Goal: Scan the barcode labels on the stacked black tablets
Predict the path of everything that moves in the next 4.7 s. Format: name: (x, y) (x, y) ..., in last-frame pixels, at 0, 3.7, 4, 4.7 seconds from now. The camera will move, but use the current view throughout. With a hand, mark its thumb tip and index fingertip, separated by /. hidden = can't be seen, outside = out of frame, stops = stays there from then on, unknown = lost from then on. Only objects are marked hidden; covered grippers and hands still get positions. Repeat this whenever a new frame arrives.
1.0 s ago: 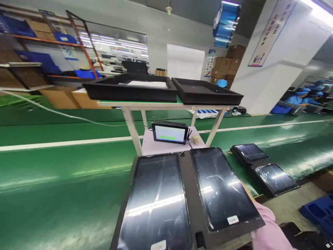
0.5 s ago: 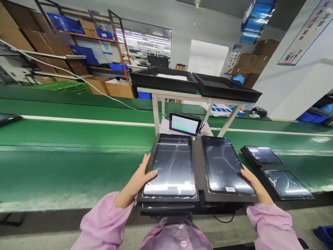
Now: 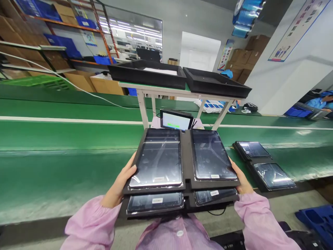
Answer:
stack of black foam trays with tablets: (186, 167) hidden (182, 159) (175, 159)
black handheld barcode scanner: hidden (243, 180) (239, 182) (175, 187)
right hand: (231, 158)/(224, 151) (231, 172)/(230, 167) (228, 174)/(229, 169) (164, 182)/(175, 168)

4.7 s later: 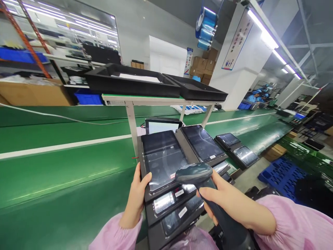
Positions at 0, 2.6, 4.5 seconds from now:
stack of black foam trays with tablets: (183, 167) hidden (185, 158)
black handheld barcode scanner: (208, 191) (219, 228) hidden
right hand: (200, 190)/(196, 175) (221, 241)/(212, 204) (218, 139)/(210, 140)

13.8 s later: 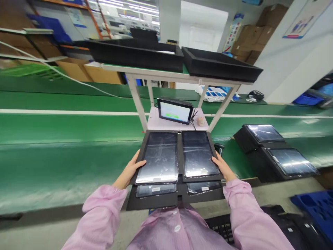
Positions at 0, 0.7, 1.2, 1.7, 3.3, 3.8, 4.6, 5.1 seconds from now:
stack of black foam trays with tablets: (180, 165) (174, 163) (176, 165) (182, 169) (165, 167) (163, 164) (175, 158) (178, 159)
black handheld barcode scanner: (219, 150) (219, 150) (219, 150) (219, 150) (219, 150) (219, 150) (240, 153) (218, 157)
left hand: (146, 160)/(142, 149) (149, 155)/(148, 150) (144, 165)/(147, 168) unknown
right hand: (211, 156)/(211, 148) (211, 149)/(210, 142) (212, 161)/(209, 162) (215, 172)/(216, 174) (212, 153)/(208, 151) (211, 149)/(206, 148) (234, 154)/(234, 154) (212, 153)/(213, 147)

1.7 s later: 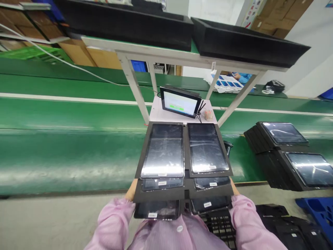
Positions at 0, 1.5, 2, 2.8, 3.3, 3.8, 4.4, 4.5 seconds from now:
stack of black foam trays with tablets: (185, 163) (168, 159) (166, 156) (178, 151) (181, 153) (185, 151) (188, 155) (188, 155)
black handheld barcode scanner: (228, 148) (228, 148) (228, 148) (252, 156) (227, 161) (220, 163) (176, 162) (176, 163)
right hand: (220, 174)/(221, 175) (219, 153)/(215, 150) (218, 149)/(213, 146) (246, 158)/(245, 157) (222, 160)/(223, 151) (210, 162)/(211, 155) (157, 165)/(167, 156) (157, 167)/(166, 157)

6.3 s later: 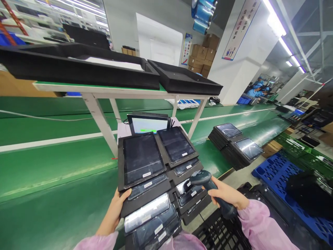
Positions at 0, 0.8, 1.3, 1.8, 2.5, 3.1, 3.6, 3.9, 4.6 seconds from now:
black handheld barcode scanner: (211, 189) (173, 232) (165, 249) outside (208, 231) (220, 213) (224, 219) (214, 237) outside
left hand: (132, 188)/(127, 189) (132, 187)/(129, 178) (132, 188)/(128, 176) (132, 187)/(128, 176) (132, 187)/(129, 180) (132, 188)/(128, 186) (129, 190)/(127, 187) (130, 190)/(127, 188) (131, 189)/(128, 183)
right hand: (209, 192)/(205, 183) outside/(169, 223) outside/(161, 236) outside/(177, 236) (202, 241)/(201, 216) (217, 218)/(213, 207) (224, 228)/(217, 212) (219, 249)/(206, 220) outside/(183, 240)

